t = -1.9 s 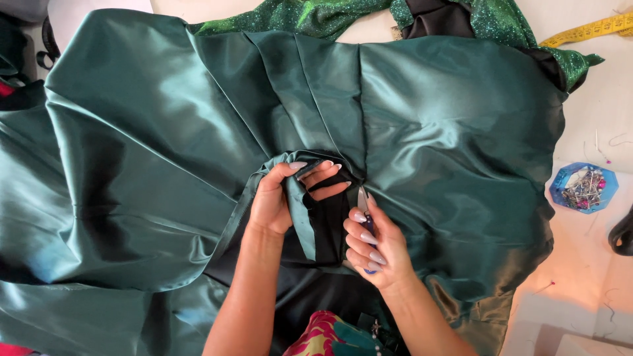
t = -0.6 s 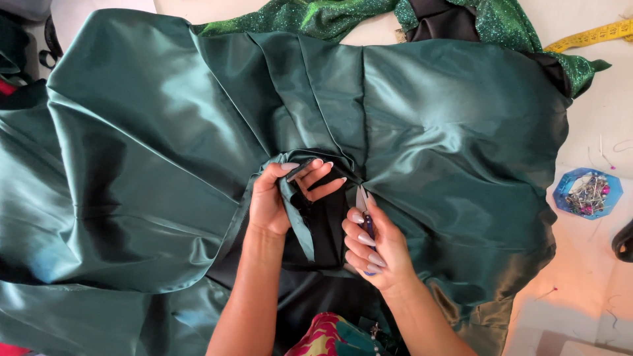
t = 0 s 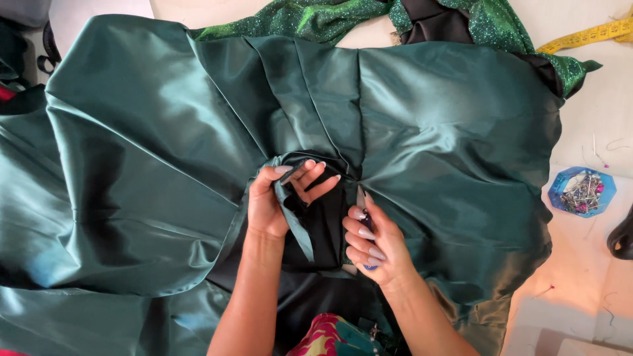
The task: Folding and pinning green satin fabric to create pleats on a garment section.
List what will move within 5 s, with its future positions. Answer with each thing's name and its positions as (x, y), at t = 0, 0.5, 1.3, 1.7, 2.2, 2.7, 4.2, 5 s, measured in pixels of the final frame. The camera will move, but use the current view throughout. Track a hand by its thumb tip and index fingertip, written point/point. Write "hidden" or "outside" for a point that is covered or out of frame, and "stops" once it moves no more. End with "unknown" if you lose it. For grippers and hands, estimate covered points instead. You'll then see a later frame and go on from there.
blue thread snips: (365, 216) (364, 215) (363, 213) (367, 215) (365, 211) (364, 208) (363, 204) (367, 202)
left hand: (282, 172)/(295, 170) (279, 171)/(291, 169) (280, 174)/(295, 170) (272, 173)/(285, 171) (268, 174)/(273, 184) (268, 175)/(271, 188) (256, 176)/(261, 189) (253, 178)/(258, 190)
right hand: (370, 196)/(361, 217) (370, 195)/(356, 219) (367, 192)/(358, 212) (372, 195)/(361, 217) (373, 190)/(361, 215) (370, 186)/(359, 210) (369, 182)/(356, 208) (370, 179)/(364, 201)

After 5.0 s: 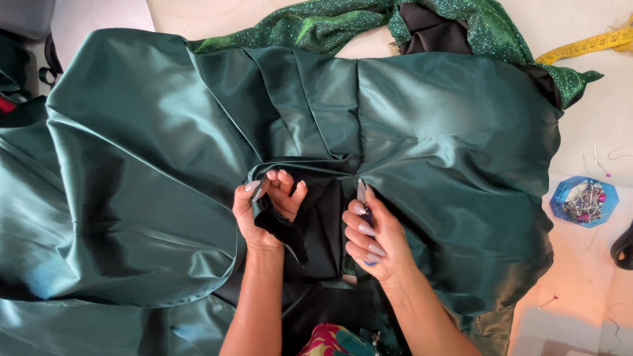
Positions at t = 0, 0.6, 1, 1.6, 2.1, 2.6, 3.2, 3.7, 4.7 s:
right hand: (369, 188)/(362, 211) (366, 186)/(354, 212) (364, 185)/(354, 208) (363, 186)/(355, 207) (367, 189)/(354, 213) (366, 184)/(349, 209) stops

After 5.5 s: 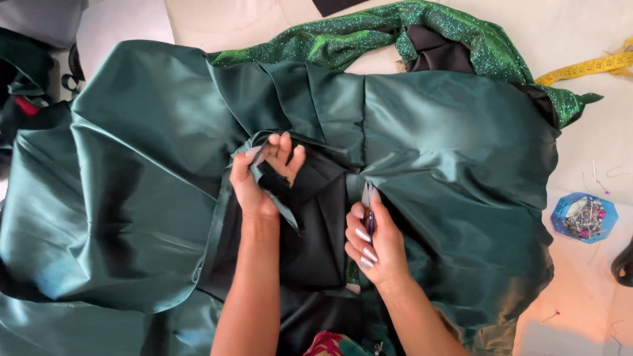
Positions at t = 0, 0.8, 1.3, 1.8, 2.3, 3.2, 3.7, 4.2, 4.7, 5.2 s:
left hand: (254, 153)/(258, 165) (249, 159)/(256, 166) (248, 160)/(256, 169) (249, 161)/(255, 172) (246, 162)/(254, 171) (346, 176)/(361, 165) (345, 180)/(348, 167) (340, 179)/(345, 173) stops
right hand: (377, 193)/(360, 214) (367, 187)/(352, 209) (366, 185)/(354, 206) (366, 186)/(355, 205) (367, 186)/(354, 205) (384, 195)/(365, 224) (373, 199)/(359, 227) (361, 189)/(353, 218) (360, 186)/(351, 215) (365, 189)/(358, 214)

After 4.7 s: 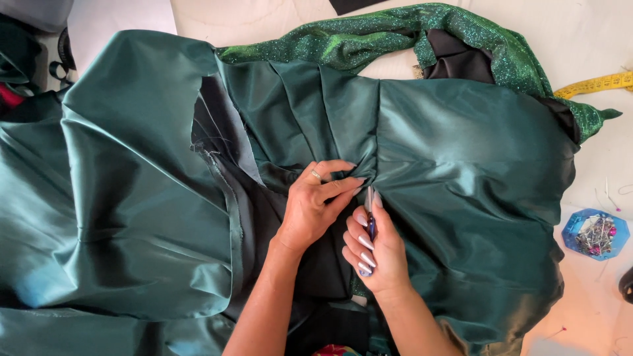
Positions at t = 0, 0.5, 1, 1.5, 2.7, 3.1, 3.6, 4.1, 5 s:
blue thread snips: (372, 220) (377, 220) (373, 214) (372, 213) (372, 213) (374, 212) (373, 213) (374, 207) (372, 204)
left hand: (354, 187)/(360, 181) (352, 188)/(357, 181) (353, 183)/(355, 176) (352, 182)/(354, 175) (351, 185)/(354, 180) (349, 184)/(351, 179) (343, 171)/(346, 171) (346, 175)/(347, 173) (338, 171)/(339, 167)
right hand: (375, 194)/(364, 225) (379, 197)/(371, 223) (382, 192)/(364, 218) (381, 192)/(365, 218) (380, 191)/(368, 216) (382, 191)/(369, 214) (376, 191)/(365, 224) (380, 184)/(367, 211) (379, 182)/(364, 209)

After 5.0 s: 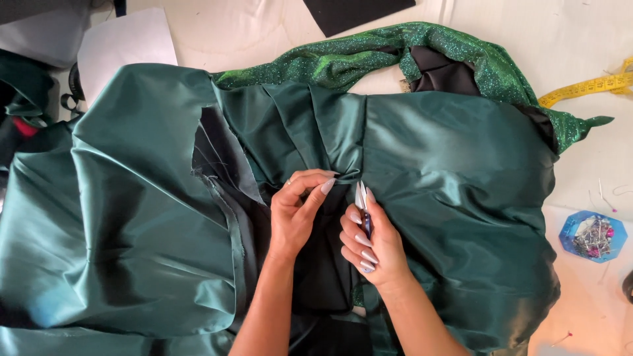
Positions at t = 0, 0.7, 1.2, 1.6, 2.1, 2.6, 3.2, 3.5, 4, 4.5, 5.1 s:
blue thread snips: (365, 215) (366, 212) (365, 212) (362, 212) (364, 210) (364, 210) (361, 211) (362, 208) (363, 208) (363, 208) (451, 256)
right hand: (371, 192)/(357, 219) (372, 192)/(359, 218) (370, 190)/(360, 217) (369, 191)/(356, 218) (370, 188)/(358, 215) (370, 188)/(357, 216) (367, 190)/(354, 217) (370, 187)/(356, 213) (370, 186)/(356, 213) (369, 186)/(357, 213) (462, 246)/(430, 253)

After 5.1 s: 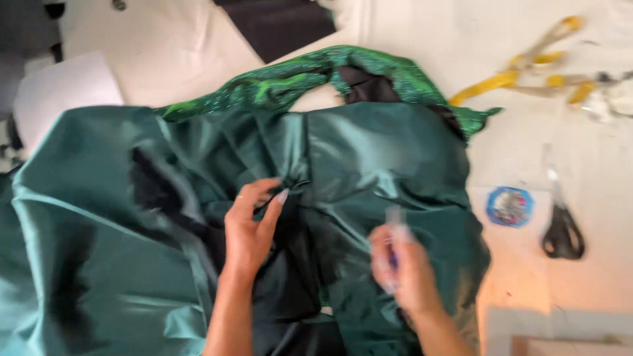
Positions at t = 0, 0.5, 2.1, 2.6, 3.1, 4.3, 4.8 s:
green satin dress with black lining: (252, 218) (229, 344) outside hidden outside (122, 345) outside
blue thread snips: (394, 242) (526, 175) (523, 163) stops
left hand: (283, 198)/(279, 183) outside outside unknown
right hand: (399, 231)/(377, 243) (518, 182)/(527, 167) (144, 275)/(146, 220) unknown

